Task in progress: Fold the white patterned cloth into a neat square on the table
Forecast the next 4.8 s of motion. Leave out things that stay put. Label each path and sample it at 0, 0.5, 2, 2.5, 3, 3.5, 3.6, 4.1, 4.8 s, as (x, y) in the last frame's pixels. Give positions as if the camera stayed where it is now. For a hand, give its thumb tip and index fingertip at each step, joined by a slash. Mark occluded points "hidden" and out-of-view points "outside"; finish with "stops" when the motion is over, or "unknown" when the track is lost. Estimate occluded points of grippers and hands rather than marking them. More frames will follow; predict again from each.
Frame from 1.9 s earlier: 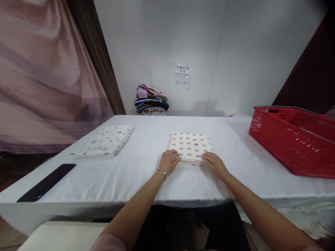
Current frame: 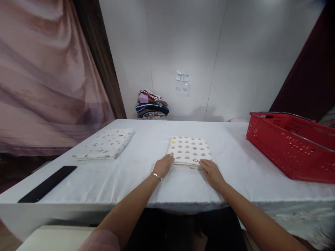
left hand: (169, 163)/(175, 160) (169, 159)/(175, 157) (176, 159)/(177, 155) (181, 158)/(180, 152) (181, 150)/(178, 146) (176, 143)/(173, 143) (176, 142)/(172, 143) (172, 142)/(171, 145) (171, 143)/(170, 145)
right hand: (205, 168)/(198, 162) (205, 169)/(198, 163) (191, 172)/(187, 160) (196, 153)/(197, 149) (196, 151)/(197, 147) (196, 148)/(198, 144) unknown

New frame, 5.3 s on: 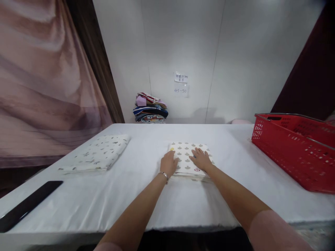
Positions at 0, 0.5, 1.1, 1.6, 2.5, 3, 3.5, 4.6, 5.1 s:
white folded cloth with bear pattern: (188, 158) (190, 159) (191, 163) (191, 165) (196, 168) (194, 167) stops
left hand: (176, 158)/(174, 152) (180, 168)/(176, 160) (167, 164)/(163, 159) (173, 166)/(166, 158) (171, 169)/(171, 170) (168, 164)/(167, 163) (165, 159)/(168, 162) (165, 156)/(167, 165) (167, 157)/(163, 155)
right hand: (191, 157)/(192, 151) (208, 160)/(208, 155) (212, 162)/(212, 156) (208, 158)/(211, 152) (177, 173)/(179, 174) (177, 174)/(176, 174) (178, 175)/(177, 177) (176, 176)/(174, 176) (186, 194)/(184, 194)

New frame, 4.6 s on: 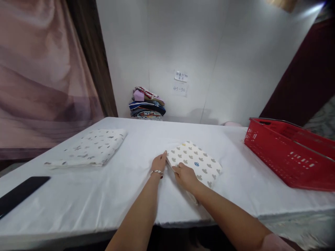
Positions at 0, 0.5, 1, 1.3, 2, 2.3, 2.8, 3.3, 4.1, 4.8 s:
white folded cloth with bear pattern: (194, 165) (193, 164) (190, 164) (189, 155) stops
left hand: (165, 153)/(166, 162) (167, 154)/(162, 152) (166, 157)/(164, 155) (172, 165)/(167, 162) (177, 169)/(179, 165) (176, 168)/(180, 166) (170, 167)/(176, 166) (171, 166)/(177, 164) (169, 167)/(174, 167) (170, 159)/(170, 158)
right hand: (176, 173)/(174, 173) (188, 190)/(186, 190) unknown

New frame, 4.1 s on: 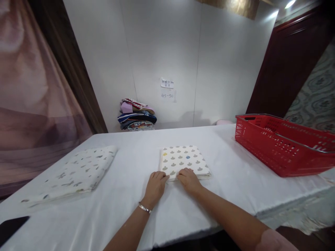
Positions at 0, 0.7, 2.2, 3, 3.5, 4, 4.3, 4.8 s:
left hand: (165, 180)/(170, 178) (164, 170)/(165, 170) (165, 150)/(163, 154) (164, 151)/(162, 153) (178, 168)/(176, 160) (178, 167)/(176, 160) (170, 164)/(167, 160) (179, 177)/(174, 171)
right hand: (180, 178)/(178, 181) (180, 179)/(177, 180) (191, 159)/(192, 154) (186, 157)/(187, 151) (187, 158)/(188, 152) unknown

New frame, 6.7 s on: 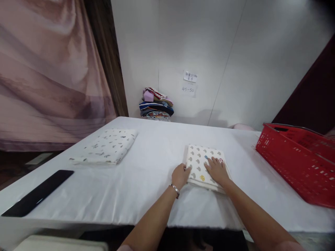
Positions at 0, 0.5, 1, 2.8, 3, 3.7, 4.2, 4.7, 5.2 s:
white folded cloth with bear pattern: (206, 165) (206, 165) (206, 166) (189, 160) (188, 159) (187, 158) (189, 158) stops
left hand: (190, 167)/(188, 169) (193, 163)/(189, 165) (193, 164)/(188, 164) (172, 148)/(167, 145) (170, 150)/(163, 149) (171, 154)/(165, 151) (187, 178)/(193, 174) (184, 177)/(190, 174) (171, 168)/(179, 161)
right hand: (207, 166)/(208, 160) (207, 166)/(208, 159) (206, 165)/(208, 159) (207, 176)/(204, 168) (213, 161)/(211, 157) (208, 154)/(210, 148) (208, 170)/(203, 166) (198, 190)/(190, 184) (193, 187)/(185, 177)

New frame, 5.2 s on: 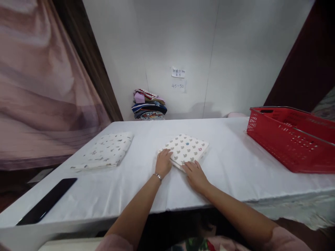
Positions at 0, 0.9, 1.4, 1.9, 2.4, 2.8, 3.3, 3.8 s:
white folded cloth with bear pattern: (185, 151) (193, 152) stops
left hand: (168, 161)/(174, 154) (184, 167)/(185, 170) (172, 148)/(169, 144) (171, 143)/(173, 140) (171, 140)/(172, 137) (185, 152)/(184, 146) (185, 152)/(184, 146) (179, 158)/(171, 152)
right hand: (189, 175)/(181, 167) (199, 165)/(194, 161) (188, 157)/(188, 150) (188, 158)/(188, 151) (187, 158)/(187, 151) (188, 157)/(187, 149) (194, 150)/(195, 144) (208, 156)/(211, 147)

